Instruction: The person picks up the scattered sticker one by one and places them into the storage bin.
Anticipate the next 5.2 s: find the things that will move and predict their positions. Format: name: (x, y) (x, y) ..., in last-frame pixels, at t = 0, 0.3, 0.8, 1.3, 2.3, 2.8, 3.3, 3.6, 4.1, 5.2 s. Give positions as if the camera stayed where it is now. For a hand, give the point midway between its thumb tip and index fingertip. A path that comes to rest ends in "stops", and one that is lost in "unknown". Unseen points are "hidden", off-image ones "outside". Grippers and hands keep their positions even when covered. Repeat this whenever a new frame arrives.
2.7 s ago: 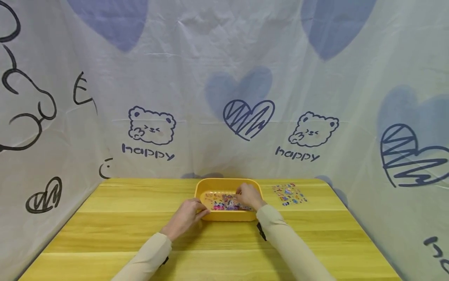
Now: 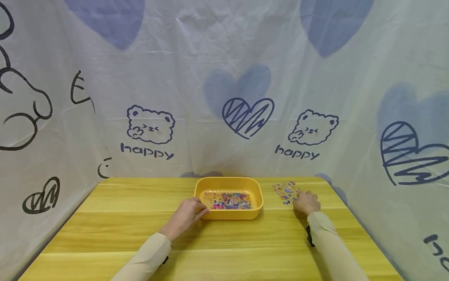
clear sheet of colorful stickers: (289, 193) (288, 200) (289, 202) (289, 202) (288, 204) (287, 194) (285, 187) (277, 186) (262, 185) (227, 188)

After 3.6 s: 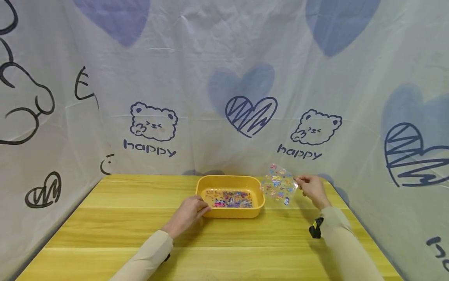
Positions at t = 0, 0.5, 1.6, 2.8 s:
clear sheet of colorful stickers: (279, 185) (264, 184) (228, 187) (226, 199)
right hand: (291, 177) (276, 177) (241, 173) (231, 183)

